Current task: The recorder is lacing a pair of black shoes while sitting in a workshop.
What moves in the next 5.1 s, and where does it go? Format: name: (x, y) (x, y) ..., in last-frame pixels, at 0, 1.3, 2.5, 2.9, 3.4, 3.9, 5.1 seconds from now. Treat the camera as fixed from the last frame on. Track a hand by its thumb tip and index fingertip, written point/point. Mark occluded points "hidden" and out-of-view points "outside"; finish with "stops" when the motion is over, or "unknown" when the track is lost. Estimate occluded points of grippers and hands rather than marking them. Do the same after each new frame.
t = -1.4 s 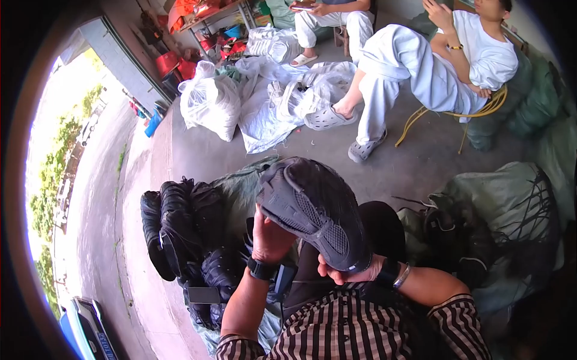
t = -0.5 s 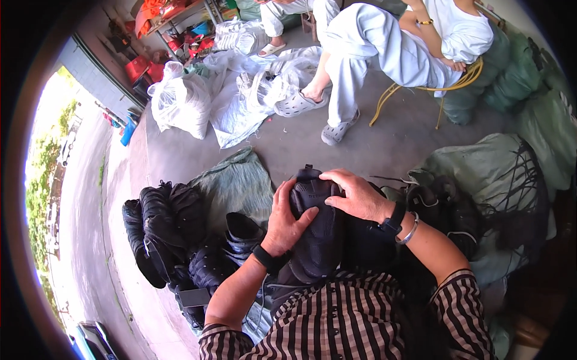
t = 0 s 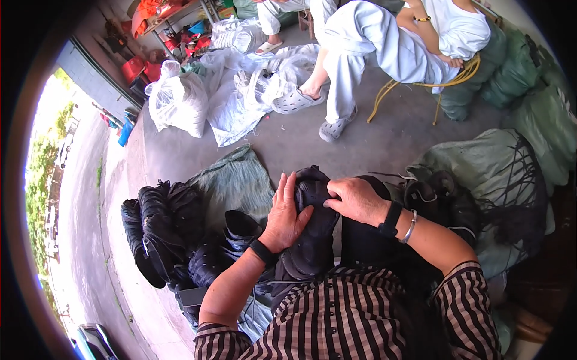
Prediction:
black sneaker: (313, 223) (312, 208) (310, 216) (310, 216) (310, 216) (310, 216) (313, 210)
flat black shoelace: hidden hidden (378, 259) (375, 224) (367, 244) (357, 249) (318, 205)
left hand: (311, 210)/(290, 172) (316, 246)/(279, 194) (359, 258)/(371, 225) (275, 263)/(279, 276) (315, 277)/(315, 273) (312, 233)/(308, 213) (320, 239)/(307, 201)
right hand: (328, 205)/(340, 198) (352, 211)/(337, 204) (403, 256)/(396, 252) (510, 146)/(510, 135) (431, 190)/(424, 183) (378, 232)/(372, 233) (328, 214)/(324, 211)

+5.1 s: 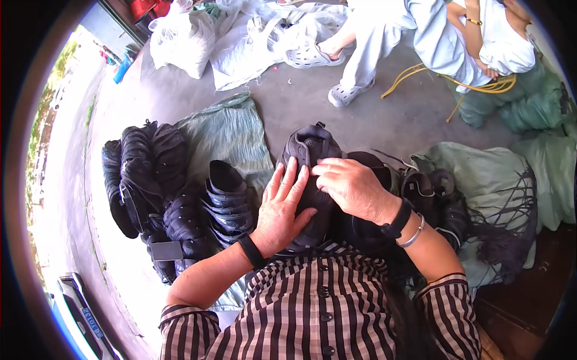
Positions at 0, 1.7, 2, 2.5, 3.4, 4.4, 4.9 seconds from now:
flat black shoelace: (317, 175) (322, 204) (319, 204) (322, 206) (318, 205) (319, 200) (325, 200)
left hand: (310, 213)/(306, 168) (305, 200)/(292, 170) (303, 207)/(293, 170) (296, 236)/(309, 220) (298, 224)/(307, 208) (221, 153)/(224, 159) (103, 185)/(103, 188)
right hand: (327, 187)/(323, 184) (324, 204)/(326, 205) (326, 203)/(327, 200) (328, 206)/(335, 204) (329, 207)/(324, 201) (392, 226)/(385, 230) (534, 218)/(532, 202)

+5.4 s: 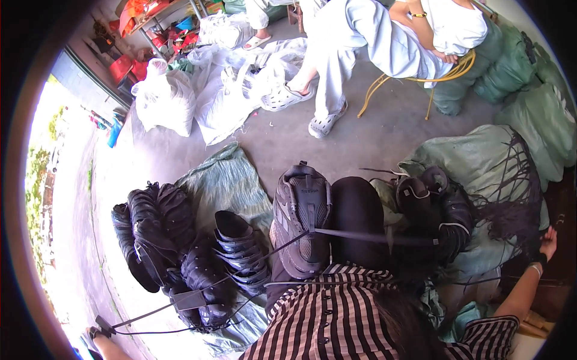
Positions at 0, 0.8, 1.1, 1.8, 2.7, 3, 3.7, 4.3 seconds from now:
flat black shoelace: (312, 230) (312, 229) (327, 235) (325, 235) (327, 222) (323, 222) (323, 229) (322, 230)
left hand: (112, 252)/(111, 250) (282, 206)/(289, 210) (323, 218)/(320, 213) (317, 226)/(315, 222) (322, 221)/(320, 217) (317, 204)/(321, 203) (317, 222)/(318, 223) (318, 223)/(319, 220)
right hand: (555, 231)/(554, 226) (370, 193)/(364, 189) (333, 232)/(332, 233) (328, 234)/(329, 236) (328, 229)/(330, 217) (331, 231)/(326, 219) (327, 235)/(326, 224) (323, 234)/(326, 226)

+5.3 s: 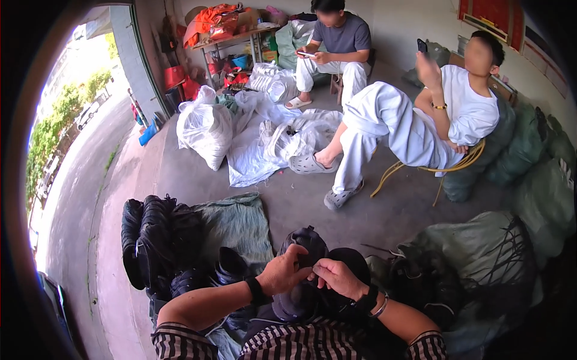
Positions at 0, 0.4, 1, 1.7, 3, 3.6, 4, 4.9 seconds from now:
flat black shoelace: (313, 274) (381, 275) (310, 281) (306, 276) (291, 280) (294, 279) (292, 277) (309, 250)
left hand: (309, 268)/(303, 256) (289, 267)/(288, 253) (292, 281)/(289, 283) (296, 287)/(292, 288) (290, 284)/(293, 267) (290, 285)/(291, 274) (290, 286)/(288, 278) (300, 248)/(308, 252)
right hand: (315, 271)/(313, 275) (470, 237)/(466, 240) (318, 277)/(319, 281) (308, 272)/(304, 280) (292, 281)/(294, 281) (297, 277)/(292, 279) (294, 276)/(290, 272) (311, 241)/(309, 248)

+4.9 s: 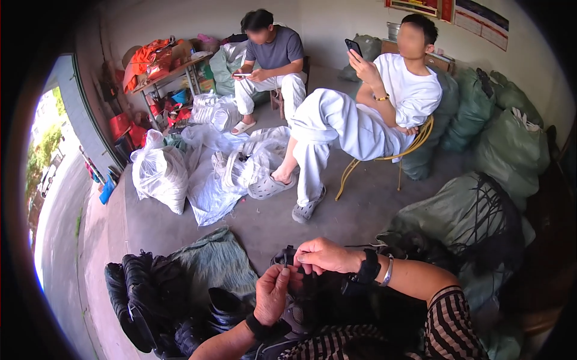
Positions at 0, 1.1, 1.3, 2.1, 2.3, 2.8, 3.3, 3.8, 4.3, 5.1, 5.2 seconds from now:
flat black shoelace: (296, 268) (318, 255) (353, 259) (339, 270) (334, 279) (318, 294) (318, 292) (320, 294) (320, 292) (309, 266) (308, 267)
left hand: (287, 269)/(296, 270) (303, 312)/(291, 279) (315, 308)/(305, 275) (323, 286)/(326, 289) (333, 285)/(332, 288) (290, 307)/(285, 299) (287, 308)/(288, 303) (298, 305)/(291, 303) (311, 309)/(311, 304) (308, 316)/(289, 301) (309, 315)/(288, 302)
right hand: (295, 259)/(294, 266) (323, 202)/(319, 211) (474, 66)/(468, 69) (430, 142)/(424, 138) (333, 282)/(323, 278) (324, 302)/(326, 300) (331, 293)/(334, 300) (334, 287)/(336, 297) (329, 291)/(327, 302) (319, 197)/(328, 212) (315, 203)/(323, 218)

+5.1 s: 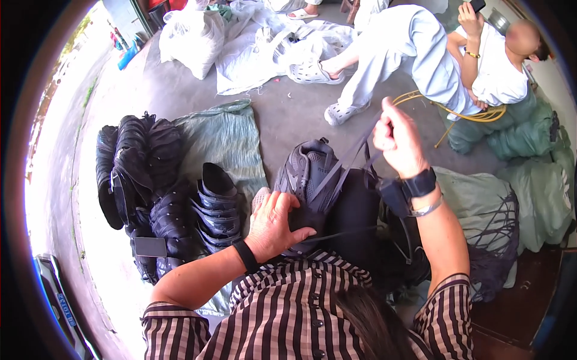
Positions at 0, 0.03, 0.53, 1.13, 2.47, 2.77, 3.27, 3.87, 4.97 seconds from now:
flat black shoelace: (338, 173) (337, 173) (314, 176) (345, 188) (288, 198) (282, 208) (297, 208) (302, 206) (301, 213)
left hand: (307, 231)/(293, 205) (308, 231)/(293, 206) (310, 233)/(296, 205) (314, 240)/(315, 233) (173, 132)/(179, 129) (123, 147)/(129, 141) (66, 166)/(71, 162) (275, 185)/(276, 191) (276, 203)/(277, 205)
right hand: (387, 101)/(389, 122) (380, 104)/(382, 125) (313, 172)/(317, 156) (380, 166)/(379, 189) (445, 207)/(442, 210) (482, 267)/(480, 271) (496, 225)/(493, 223) (352, 204)/(350, 190) (346, 214)/(349, 213)

